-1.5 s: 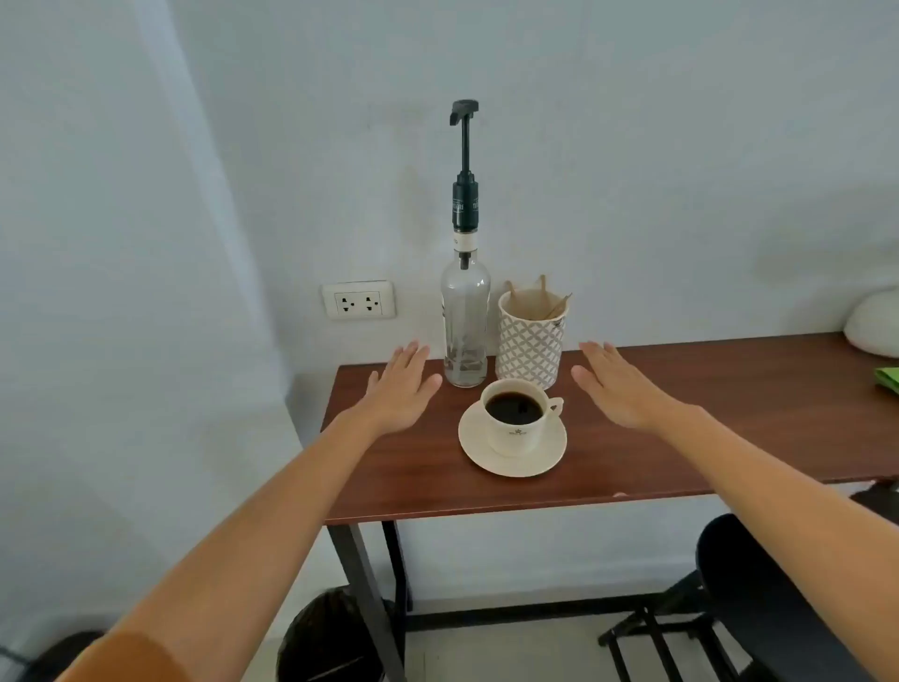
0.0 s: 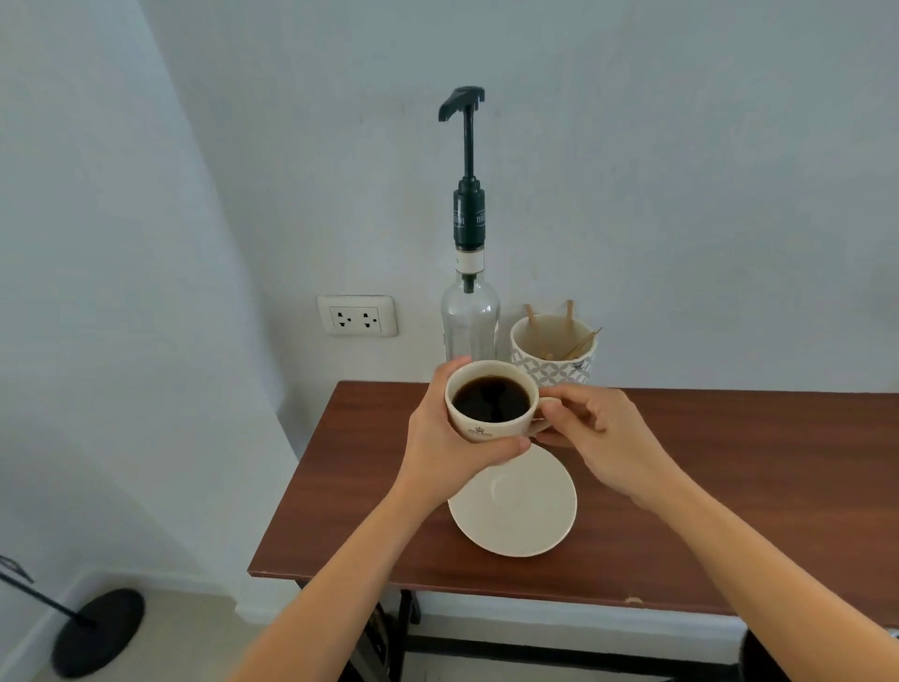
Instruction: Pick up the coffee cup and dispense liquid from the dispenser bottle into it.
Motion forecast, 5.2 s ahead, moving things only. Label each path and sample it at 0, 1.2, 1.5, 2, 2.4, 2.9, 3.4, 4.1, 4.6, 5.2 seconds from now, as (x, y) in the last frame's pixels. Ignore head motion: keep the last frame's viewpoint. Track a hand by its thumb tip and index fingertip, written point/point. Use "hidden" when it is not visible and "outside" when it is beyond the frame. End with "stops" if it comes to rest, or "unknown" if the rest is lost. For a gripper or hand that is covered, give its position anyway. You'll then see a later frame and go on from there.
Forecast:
white coffee cup: (492, 402) (434, 207) (427, 204) (422, 206) (422, 207) (423, 210) (425, 208) (426, 203) (425, 206) (427, 210)
dark green dispenser pump head: (464, 100) (456, 102) (446, 103) (445, 109) stops
left hand: (527, 444)/(479, 362) (472, 219)/(420, 157) (465, 212)/(413, 152) (456, 215)/(408, 157) (455, 217)/(409, 160) (455, 221)/(410, 163) (459, 218)/(412, 162) (457, 215)/(413, 158) (459, 220)/(413, 161) (457, 226)/(411, 165)
right hand: (544, 406)/(522, 399) (422, 68)/(442, 117) (410, 69)/(440, 121) (430, 78)/(441, 119) (438, 91)/(449, 124) (442, 92)/(451, 130) (442, 79)/(454, 124) (442, 76)/(451, 120) (441, 82)/(450, 121) (443, 87)/(452, 126)

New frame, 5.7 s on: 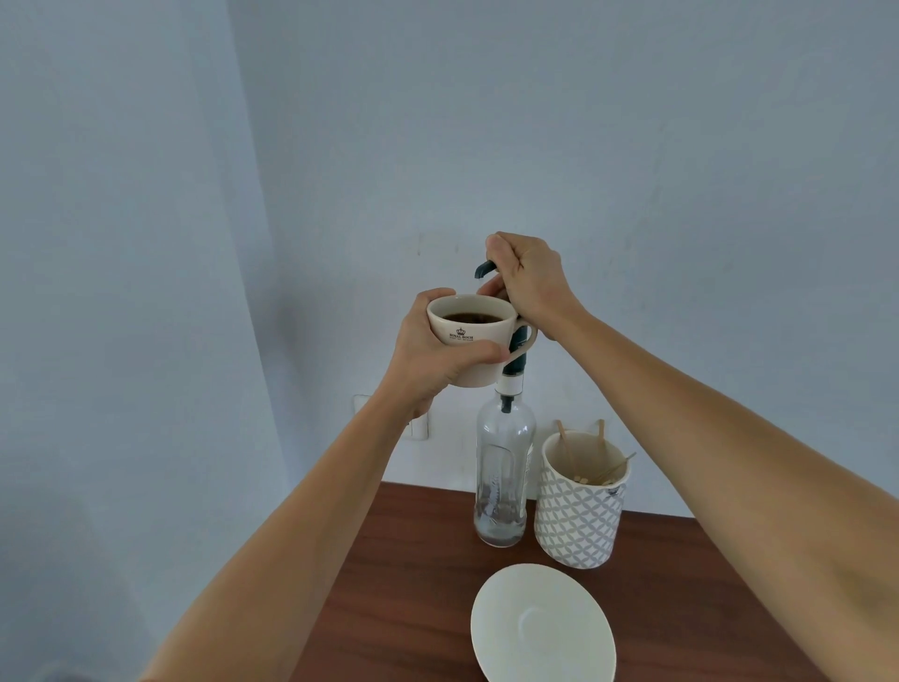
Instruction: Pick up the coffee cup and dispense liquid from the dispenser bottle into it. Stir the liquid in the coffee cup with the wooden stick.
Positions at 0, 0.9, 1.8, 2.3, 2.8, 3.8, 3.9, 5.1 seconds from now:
white coffee cup: (473, 337) (475, 335) (476, 338) (474, 344) (481, 384) (545, 596) (545, 600) (543, 611)
dark green dispenser pump head: (494, 263) (495, 258) (495, 261) (499, 253) (506, 248) stops
left hand: (502, 357)/(461, 299) (508, 352)/(465, 296) (508, 357)/(465, 300) (508, 362)/(464, 305) (517, 414)/(466, 338) (560, 653)/(529, 553) (564, 660)/(529, 558) (574, 658)/(530, 552)
right hand: (496, 243)/(503, 273) (500, 237)/(503, 268) (502, 240)/(505, 269) (502, 218)/(490, 253) (554, 337)/(528, 350) (597, 571)/(563, 564) (595, 576)/(561, 569) (645, 407)/(638, 408)

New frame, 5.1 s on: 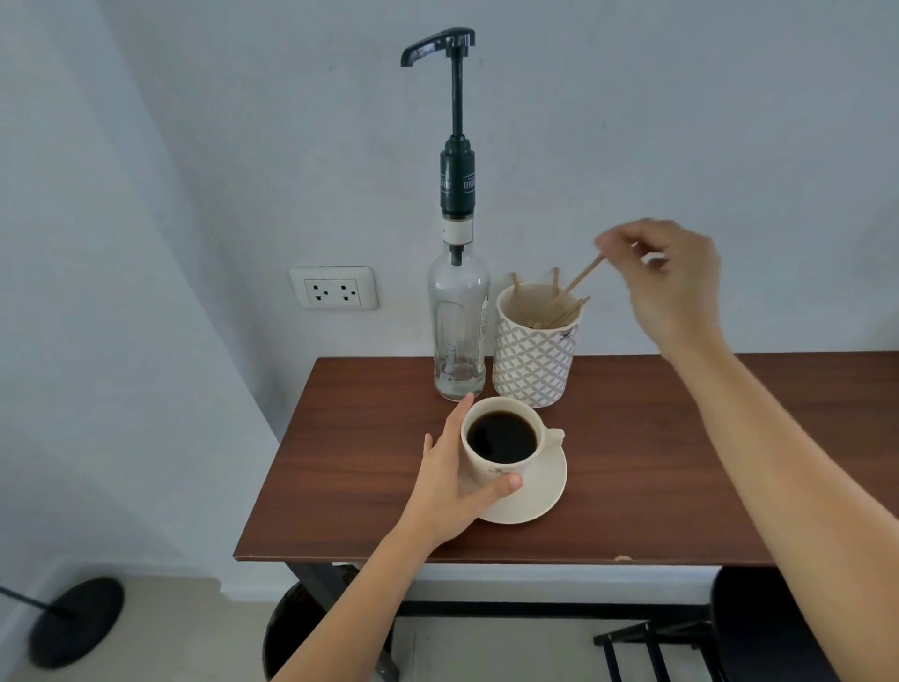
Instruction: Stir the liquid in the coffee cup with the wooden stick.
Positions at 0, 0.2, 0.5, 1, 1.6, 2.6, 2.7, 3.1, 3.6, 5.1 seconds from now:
wooden stir stick: (577, 278) (555, 365) (549, 418) (565, 408) (562, 406) (548, 410) (524, 417) (529, 414) (524, 418) (511, 393)
right hand: (601, 236)/(594, 239) (604, 290)/(594, 301) (541, 408)/(542, 421) (549, 409)/(543, 414) (545, 406)/(549, 420) (532, 411)/(540, 414) (511, 418)/(518, 420) (516, 415)/(525, 419) (513, 416)/(520, 421) (499, 391)/(504, 400)

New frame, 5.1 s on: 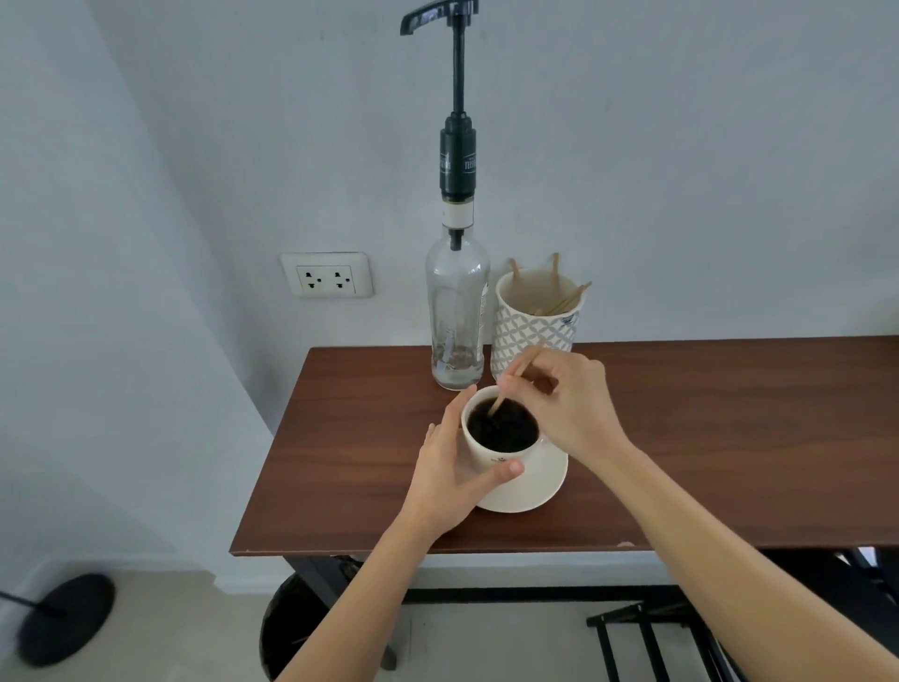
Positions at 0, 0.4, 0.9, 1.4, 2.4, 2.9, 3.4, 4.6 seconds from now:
wooden stir stick: (514, 381) (506, 389) (506, 381) (513, 372) (546, 371) (552, 379) (550, 388) (535, 371)
right hand: (501, 379)/(507, 388) (497, 385)/(501, 392) (493, 383)/(499, 391) (502, 372)/(507, 381) (530, 372)/(538, 379) (535, 382)/(545, 390) (536, 393)/(545, 399) (522, 370)/(532, 379)

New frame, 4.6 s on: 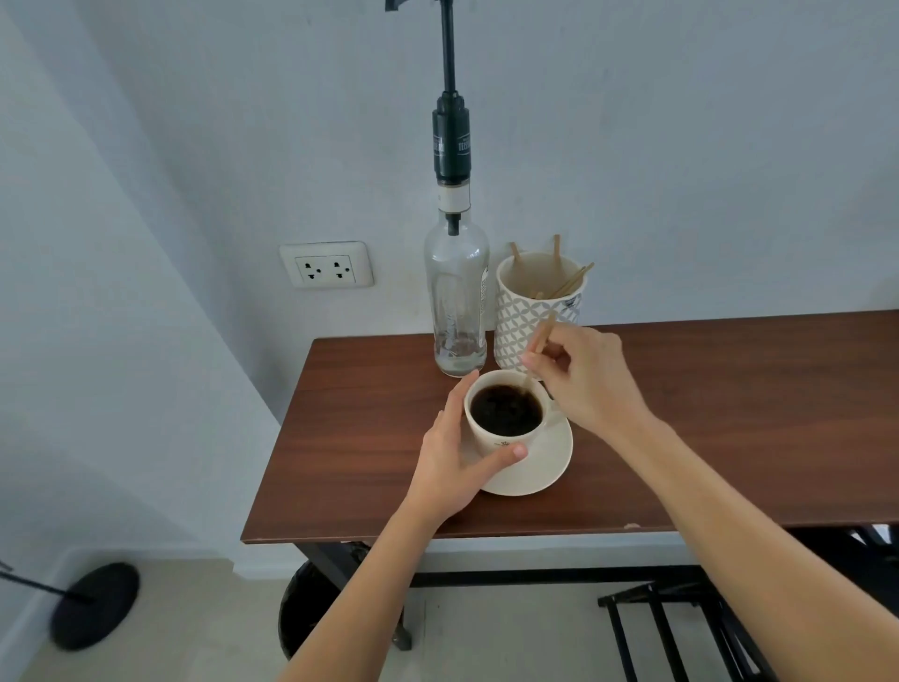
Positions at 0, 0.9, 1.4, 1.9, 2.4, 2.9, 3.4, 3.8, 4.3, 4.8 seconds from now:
wooden stir stick: (537, 356) (533, 352) (553, 358) (556, 365) (547, 377) (538, 377) (529, 381) (540, 383) (525, 383) (520, 378)
right hand: (523, 355)/(533, 364) (523, 349)/(531, 358) (539, 359)/(547, 368) (540, 368)/(549, 375) (532, 379)/(539, 383) (523, 381)/(532, 386) (515, 381)/(519, 383) (525, 387)/(532, 388) (513, 385)/(516, 387) (508, 377)/(514, 382)

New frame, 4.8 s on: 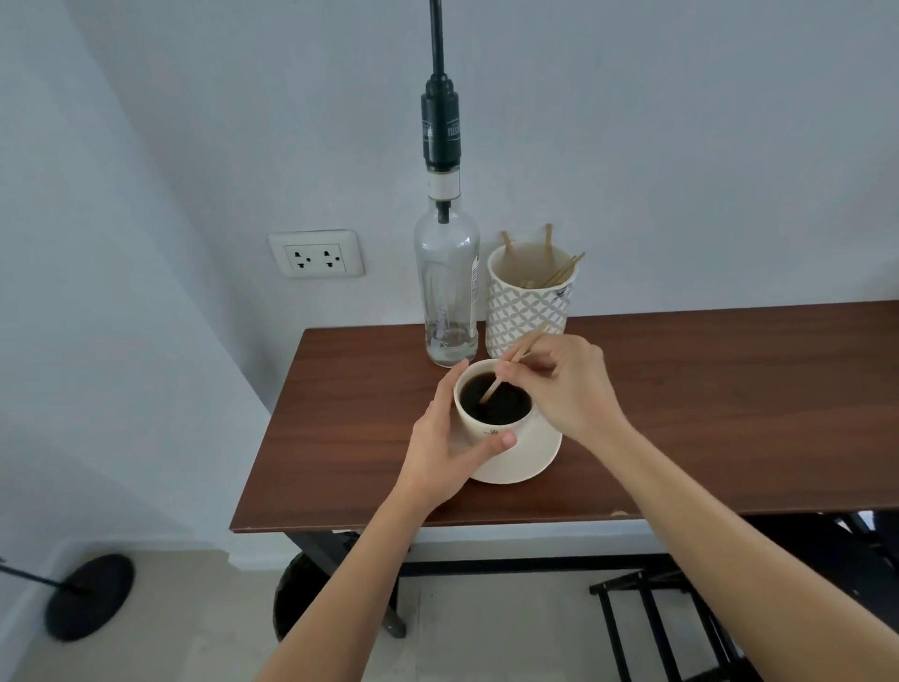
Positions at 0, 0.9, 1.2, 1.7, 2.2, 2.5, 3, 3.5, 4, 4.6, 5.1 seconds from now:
wooden stir stick: (510, 367) (510, 357) (520, 372) (510, 368) (509, 362) (528, 372) (518, 372) (514, 362) (519, 353) (550, 357) (573, 347)
right hand: (498, 366)/(504, 371) (498, 358)/(499, 364) (506, 370)/(515, 376) (496, 369)/(502, 375) (498, 361)/(501, 366) (513, 371)/(519, 376) (505, 373)/(509, 377) (499, 365)/(503, 372) (505, 355)/(508, 363) (537, 357)/(540, 364) (563, 339)/(561, 347)

